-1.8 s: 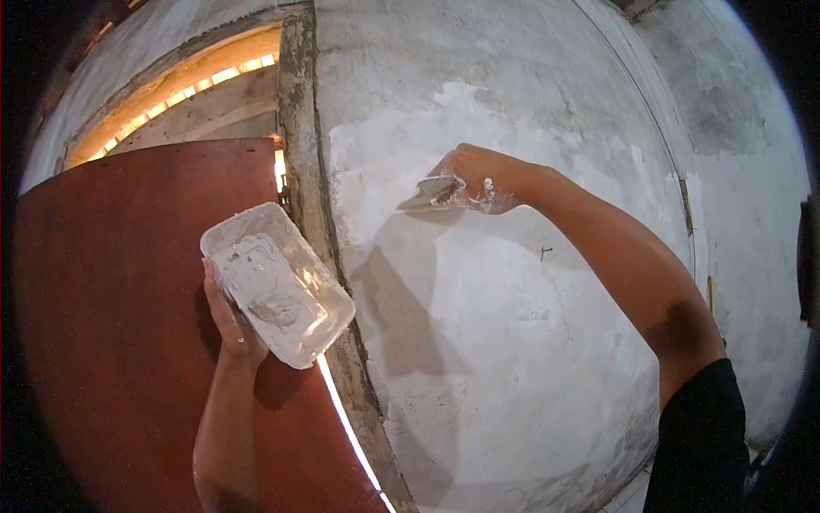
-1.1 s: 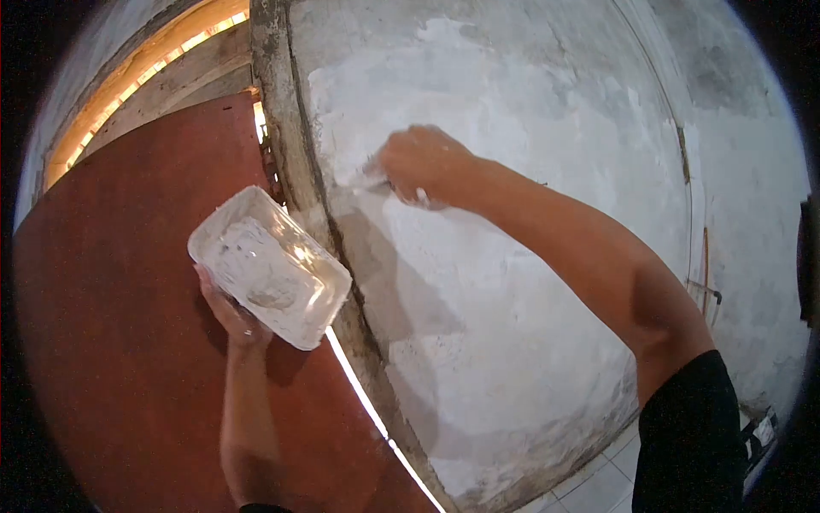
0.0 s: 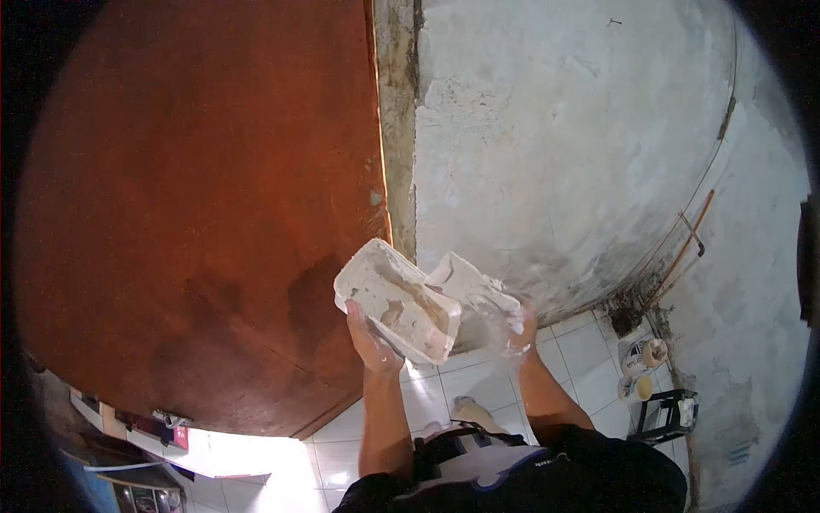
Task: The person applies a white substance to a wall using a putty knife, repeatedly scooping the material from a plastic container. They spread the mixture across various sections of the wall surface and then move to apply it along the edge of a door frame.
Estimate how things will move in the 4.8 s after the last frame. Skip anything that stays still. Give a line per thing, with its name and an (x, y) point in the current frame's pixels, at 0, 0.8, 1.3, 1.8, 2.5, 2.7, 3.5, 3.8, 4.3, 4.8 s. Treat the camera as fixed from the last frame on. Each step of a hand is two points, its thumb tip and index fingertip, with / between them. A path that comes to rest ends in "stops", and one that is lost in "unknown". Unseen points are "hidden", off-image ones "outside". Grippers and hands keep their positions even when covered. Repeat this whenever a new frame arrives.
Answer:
rectangular plastic container: (397, 301) (397, 306) (398, 304) (443, 288) (412, 253) (399, 245) (352, 171) stops
plaster-covered putty knife: (471, 290) (460, 310) (506, 270) (502, 271) (513, 171) (503, 135) outside outside outside outside
left hand: (347, 304)/(371, 274) (356, 300)/(369, 274) (349, 310)/(368, 274) (423, 308)/(400, 253) (356, 256)/(376, 219) (336, 246)/(361, 208) (280, 143)/(299, 119) (276, 140)/(305, 116) (279, 143)/(316, 118) (271, 136)/(300, 118)
right hand: (487, 310)/(485, 292) (462, 323)/(450, 298) (527, 272)/(518, 257) (507, 289)/(507, 271) (553, 185)/(538, 159) (553, 143)/(537, 126) (515, 11)/(497, 0) outside outside outside

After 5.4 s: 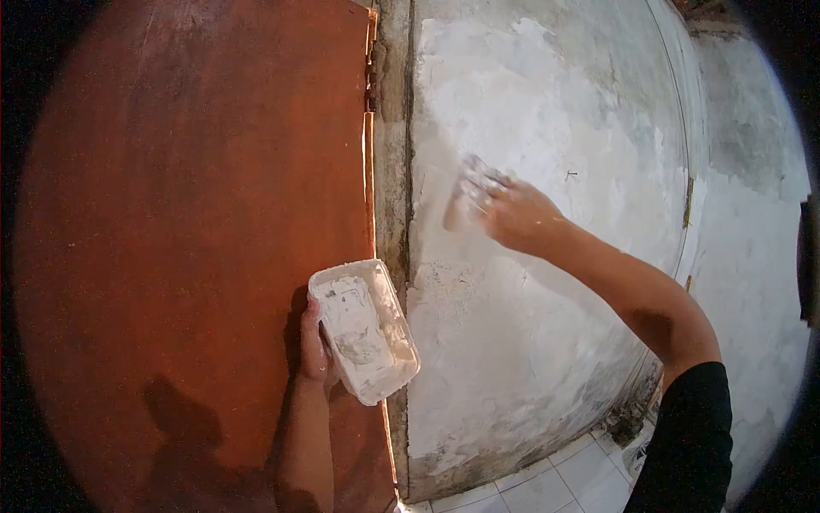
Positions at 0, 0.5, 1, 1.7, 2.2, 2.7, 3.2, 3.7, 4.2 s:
rectangular plastic container: (364, 330) (362, 332) (365, 327) (365, 327) (363, 330) (362, 333) (362, 327) (356, 357) (356, 376)
plaster-covered putty knife: (468, 192) (440, 182) (470, 143) (469, 162) (420, 105) (420, 167) (421, 289) (442, 240) (449, 239)
right hand: (490, 215)/(475, 200) (457, 202)/(464, 199) (492, 172)/(495, 172) (501, 175)/(496, 175) (453, 125)/(450, 122) (453, 178)/(447, 176) (453, 294)/(452, 295) (448, 265)/(445, 246) (453, 251)/(441, 234)

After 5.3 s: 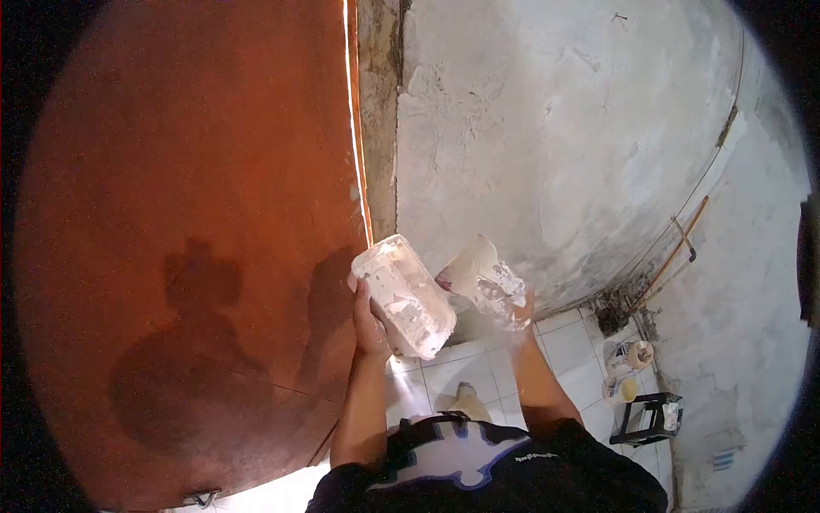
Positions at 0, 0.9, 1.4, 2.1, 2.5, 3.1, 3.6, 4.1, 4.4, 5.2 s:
rectangular plastic container: (402, 296) (417, 297) (419, 303) (470, 295) (483, 301) (457, 336) (411, 350) (391, 362) (389, 372) (435, 366)
plaster-covered putty knife: (480, 274) (451, 318) (464, 301) (509, 291) (511, 306) (473, 340) (460, 332) (456, 318) (448, 330) (458, 311)
left hand: (355, 281)/(373, 265) (407, 288)/(394, 259) (398, 297)/(395, 269) (459, 292)/(449, 260) (456, 289)/(461, 263) (419, 320)/(437, 298) (369, 334)/(399, 321) (350, 349)/(377, 338) (345, 352)/(369, 346) (415, 351)/(423, 348)
right hand: (499, 290)/(494, 267) (446, 318)/(440, 297) (463, 316)/(461, 297) (513, 300)/(509, 291) (525, 307)/(515, 304) (468, 346)/(458, 336) (471, 332)/(463, 322) (455, 320)/(453, 316) (448, 331)/(448, 329) (453, 319)/(456, 313)

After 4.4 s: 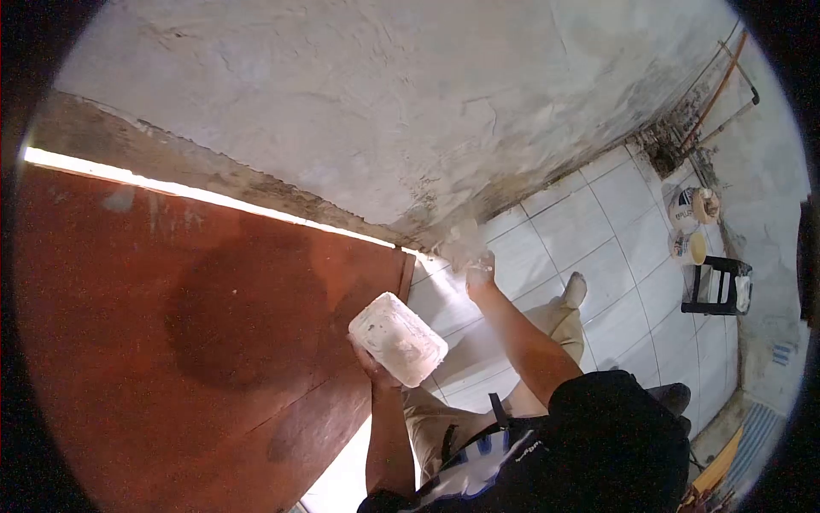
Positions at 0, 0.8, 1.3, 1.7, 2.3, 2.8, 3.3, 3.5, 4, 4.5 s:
rectangular plastic container: (397, 340) (461, 302) (467, 283) (459, 294) (467, 277) (471, 283) (461, 294) (459, 302) (485, 282) (479, 287)
plaster-covered putty knife: (464, 245) (475, 202) (501, 185) (477, 211) (504, 184) (503, 185) (513, 190) (542, 170) (524, 193) (529, 153)
left hand: (329, 340)/(359, 313) (423, 296)/(438, 280) (427, 279)/(446, 261) (420, 299)/(429, 277) (418, 286)/(441, 257) (420, 291)/(441, 260) (407, 303)/(428, 269) (408, 314)/(425, 281) (438, 286)/(455, 256) (431, 290)/(456, 258)
right hand: (465, 247)/(464, 243) (472, 215)/(474, 204) (499, 187)/(494, 185) (482, 218)/(481, 205) (511, 202)/(504, 197) (502, 176)/(497, 168) (521, 194)/(513, 185) (544, 172)/(536, 164) (526, 201)/(522, 194) (519, 163)/(521, 152)

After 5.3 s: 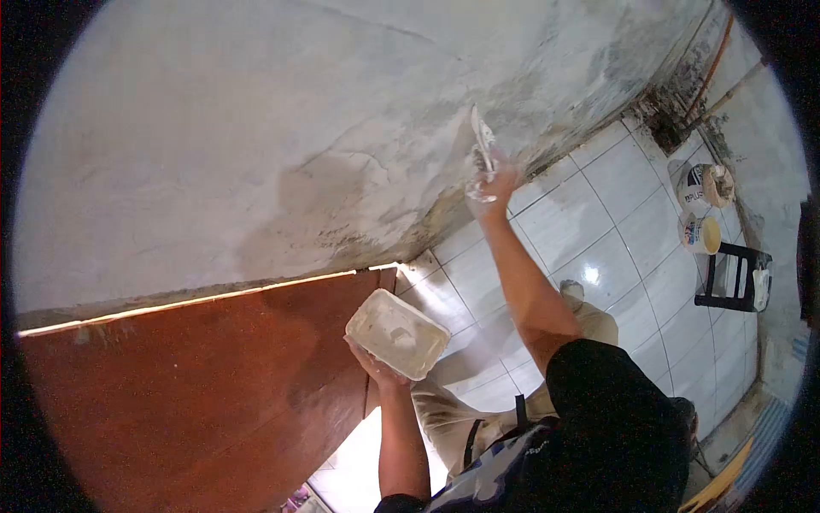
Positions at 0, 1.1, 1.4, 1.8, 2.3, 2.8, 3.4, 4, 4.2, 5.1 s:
rectangular plastic container: (397, 335) (384, 329) (388, 330) (393, 327) (407, 323) (406, 320) (396, 325) (400, 322) (405, 318) (409, 309)
plaster-covered putty knife: (483, 144) (415, 214) (451, 233) (468, 186) (447, 204) (489, 192) (485, 197) (448, 226) (500, 183) (501, 182)
left hand: (346, 344)/(368, 315) (339, 337)/(360, 313) (343, 336)/(362, 313) (346, 332)/(366, 309) (366, 332)/(380, 310) (362, 327)/(380, 304) (354, 331)/(369, 309) (358, 331)/(372, 309) (361, 324)/(379, 301) (365, 318)/(380, 295)
right hand: (473, 171)/(479, 153) (407, 223)/(415, 212) (447, 237)/(445, 230) (462, 188)/(464, 178) (449, 220)/(442, 211) (480, 196)/(483, 190) (475, 208)/(481, 199) (449, 238)/(446, 231) (480, 199)/(483, 187) (493, 185)/(492, 183)

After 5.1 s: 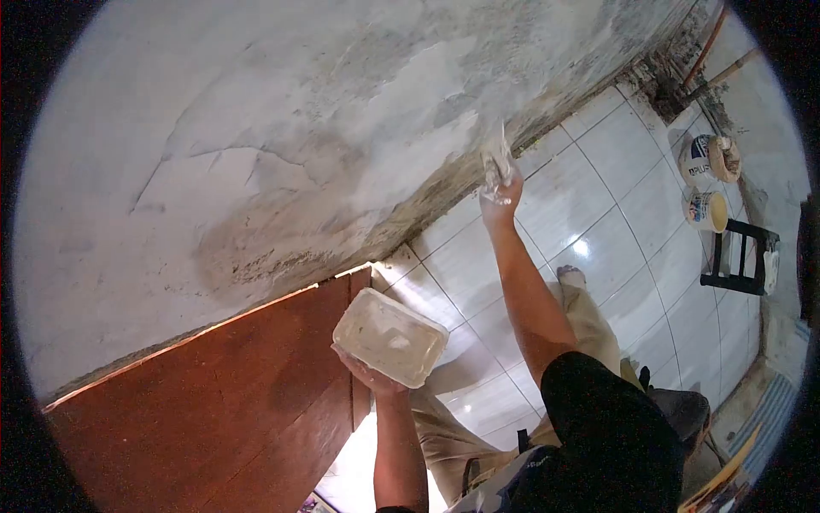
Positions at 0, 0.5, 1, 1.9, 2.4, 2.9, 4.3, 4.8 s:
rectangular plastic container: (389, 337) (358, 362) (374, 359) (374, 359) (376, 361) (350, 377) (266, 500) hidden
plaster-covered putty knife: (497, 160) (394, 243) (408, 200) (426, 186) (467, 194) (390, 226) (321, 453) outside
left hand: (334, 356)/(351, 320) (309, 382)/(323, 348) (319, 383)/(334, 345) (324, 383)/(339, 345) (321, 383)/(338, 341) (301, 395)/(315, 360) (229, 500)/(225, 474) unknown
right hand: (487, 165)/(485, 161) (405, 266)/(399, 250) (406, 214)/(408, 199) (417, 209)/(423, 189) (469, 208)/(470, 183) (394, 255)/(394, 240) (358, 480)/(326, 435) outside

